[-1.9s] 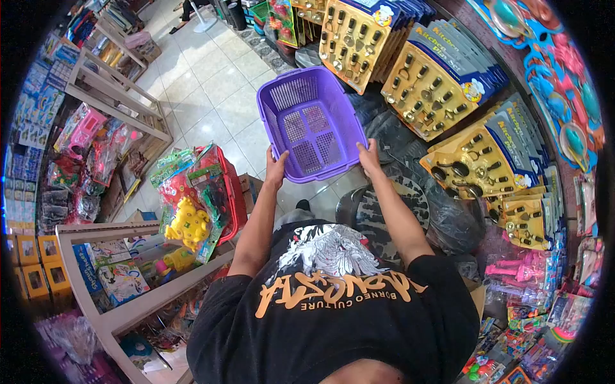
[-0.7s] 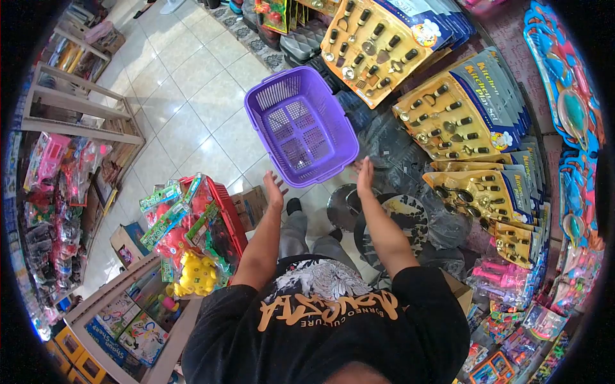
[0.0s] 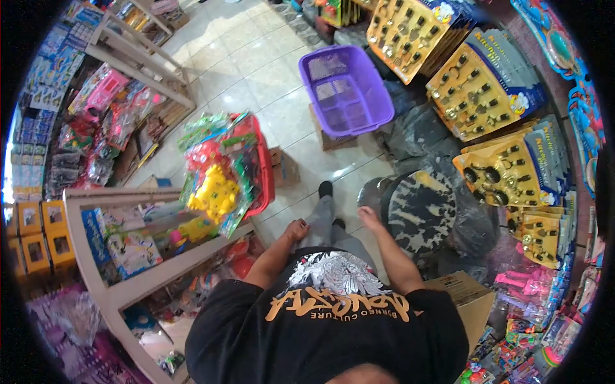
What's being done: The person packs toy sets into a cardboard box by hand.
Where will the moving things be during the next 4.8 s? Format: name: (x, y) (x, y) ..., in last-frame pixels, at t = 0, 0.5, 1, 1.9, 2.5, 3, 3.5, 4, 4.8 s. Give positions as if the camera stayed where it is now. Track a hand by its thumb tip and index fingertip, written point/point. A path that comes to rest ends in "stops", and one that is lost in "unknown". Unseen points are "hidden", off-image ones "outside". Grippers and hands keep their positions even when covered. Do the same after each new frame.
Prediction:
red plastic basket: (240, 168) (240, 168) (240, 168) (239, 171) (290, 205) (366, 240) (394, 242) (433, 240) (443, 248)
left hand: (310, 226)/(304, 225) (198, 237)/(205, 232) (172, 173)/(191, 173) (189, 160)/(206, 162) (232, 166)/(251, 171) (342, 181)/(346, 190) (382, 184)/(382, 198) (443, 175)/(438, 180) (450, 180)/(438, 170)
right hand: (358, 209)/(357, 209) (305, 199)/(307, 199) (249, 152)/(260, 158) (247, 155)/(258, 163) (325, 189)/(319, 195) (423, 241)/(408, 230) (451, 235)/(429, 223) (481, 251)/(469, 239) (476, 287)/(467, 277)

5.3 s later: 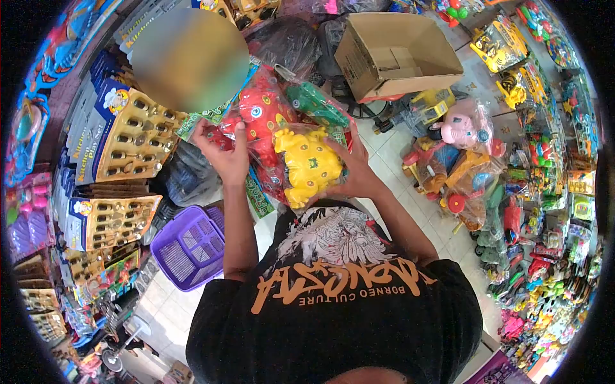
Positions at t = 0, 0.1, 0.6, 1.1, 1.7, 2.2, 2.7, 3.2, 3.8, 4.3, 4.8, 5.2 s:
bagged yellow toy frog: (309, 163) (311, 164) (319, 182) (289, 175) (229, 152) (211, 145) (242, 130) (432, 117) (457, 133) (455, 113) (462, 55) hidden
bagged red toy frog: (262, 108) (262, 108) (262, 108) (262, 108) (262, 108) (248, 100) (324, 94) (456, 128) (481, 165) (471, 129) (477, 72) (445, 47)
left hand: (241, 123)/(206, 120) (242, 123)/(205, 119) (276, 139)/(268, 122) (272, 167)/(262, 110) (207, 177)/(207, 152) (183, 174)/(193, 142) (200, 165)/(209, 122) (388, 110)/(387, 97) (443, 135)/(437, 125) (450, 115)/(444, 107) (470, 71)/(456, 55) (433, 51)/(423, 44)
right hand: (324, 191)/(328, 140) (325, 188)/(327, 144) (346, 202)/(328, 161) (334, 181)/(296, 170) (280, 134)/(288, 102) (270, 148)/(260, 116) (337, 145)/(355, 73) (451, 145)/(469, 122) (483, 178)/(486, 172) (475, 139)/(477, 131) (479, 83)/(482, 80) (455, 53)/(454, 48)

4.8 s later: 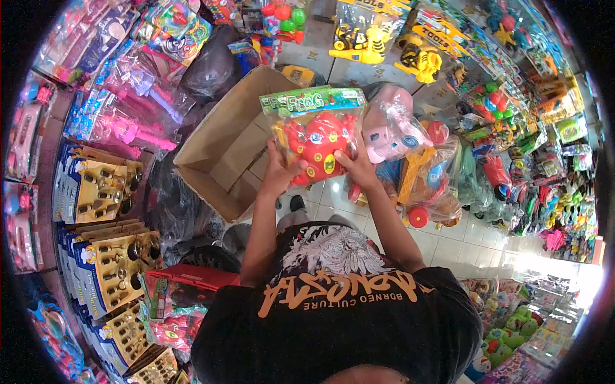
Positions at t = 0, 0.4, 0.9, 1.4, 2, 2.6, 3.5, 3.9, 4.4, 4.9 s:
bagged red toy frog: (320, 142) (270, 129) (273, 118) (281, 128) (284, 127) (277, 127) stops
left hand: (304, 160)/(286, 132) (264, 141)/(256, 130) (258, 131)/(263, 130) (274, 132)/(268, 138) (286, 132)/(270, 133) (261, 123)/(244, 137) (315, 216)/(309, 209) (296, 230)/(294, 231) (300, 291)/(292, 287) (210, 368)/(212, 362)
right hand: (334, 152)/(346, 127) (284, 129)/(288, 108) (291, 96)/(294, 80) (312, 103)/(307, 94) (307, 103)/(307, 93) (315, 98)/(317, 86) (347, 227)/(343, 223) (341, 250)/(335, 247) (327, 289)/(321, 284) (245, 335)/(243, 334)

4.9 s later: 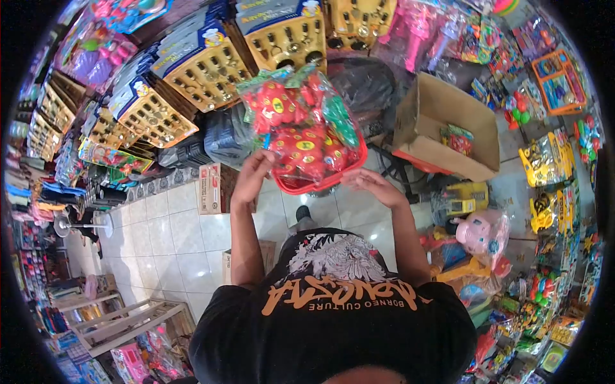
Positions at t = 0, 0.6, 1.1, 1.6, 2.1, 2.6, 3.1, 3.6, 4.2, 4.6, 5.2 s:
bagged red toy frog: (274, 105) (271, 104) (268, 102) (221, 106) (218, 107) (314, 94) (420, 137) (454, 192) (462, 180) (487, 153) (470, 112)
bagged red toy frog: (300, 154) (300, 154) (300, 154) (290, 148) (298, 131) (363, 108) (437, 176) (461, 228) (464, 204) (485, 176) (474, 125)
left hand: (272, 157)/(277, 158) (265, 117)/(249, 104) (258, 114)/(246, 103) (211, 125)/(203, 116) (210, 128)/(200, 115) (316, 120)/(296, 93) (416, 179)/(416, 134) (444, 203)/(446, 179) (457, 197)/(458, 175) (483, 155)/(482, 146) (475, 124)/(466, 102)
right hand: (357, 179)/(345, 180) (280, 134)/(297, 109) (284, 134)/(303, 103) (290, 168)/(289, 127) (293, 154)/(304, 104) (345, 123)/(397, 100) (449, 195)/(471, 180) (476, 244)/(479, 230) (479, 217)/(482, 208) (500, 187)/(503, 182) (486, 126)/(491, 124)

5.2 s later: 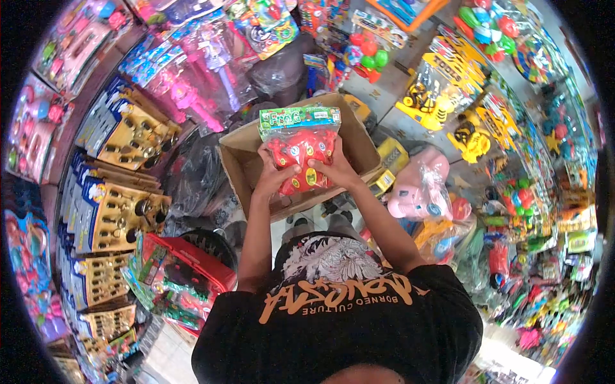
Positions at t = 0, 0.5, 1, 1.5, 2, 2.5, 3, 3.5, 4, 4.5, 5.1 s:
bagged red toy frog: (324, 149) (324, 149) (324, 149) (326, 159) (327, 161) (327, 161) (327, 159) (326, 159) (326, 159) (323, 166) (323, 163)
bagged red toy frog: (305, 156) (293, 164) (286, 178) (289, 180) (292, 181) (292, 177) (293, 178) (292, 182) (290, 184) (286, 188) (286, 186)
left hand: (299, 166)/(276, 142) (285, 162)/(270, 156) (281, 174)/(283, 177) (280, 174)/(277, 176) (280, 173)/(277, 176) (285, 172)/(279, 177) (281, 175)/(276, 178) (279, 179)/(281, 179) (276, 182)/(278, 185) (269, 186)/(274, 187) (267, 177)/(271, 179)
right hand: (310, 162)/(326, 134) (299, 159)/(313, 145) (290, 171)/(301, 165) (323, 166)/(320, 149) (324, 170)/(326, 148) (323, 168)/(329, 152) (323, 168)/(330, 155) (327, 172)/(328, 155) (327, 165)/(342, 142) (323, 166)/(328, 159) (320, 154)/(339, 141)

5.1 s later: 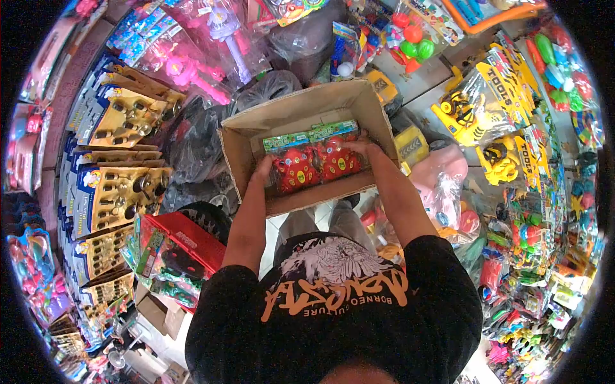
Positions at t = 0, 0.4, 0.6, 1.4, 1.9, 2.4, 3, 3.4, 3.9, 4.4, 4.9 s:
bagged green toy frog: hidden hidden hidden (180, 268) (180, 268) (179, 266) (169, 284) (154, 286) (151, 288) (152, 294) (177, 286)
bagged red toy frog: hidden hidden hidden hidden (154, 243) (154, 243) (156, 244) (157, 245) (149, 256) (153, 296) (193, 300)
left hand: (275, 156)/(279, 158) (300, 165)/(304, 165) (331, 221)/(327, 224) (292, 265)/(290, 260) (263, 298)/(264, 290) (172, 298)/(175, 283) (161, 301)/(157, 286) (155, 307)/(153, 294) (153, 308)/(151, 295) (154, 312)/(146, 297) (170, 304)/(170, 285)
right hand: (336, 143)/(360, 129) (353, 160)/(351, 148) (359, 212)/(360, 205) (323, 277)/(321, 271) (294, 274)/(294, 265) (184, 285)/(181, 265) (176, 302)/(169, 284) (165, 265)/(168, 238) (154, 271)/(151, 254) (162, 310)/(154, 293) (201, 315)/(203, 281)

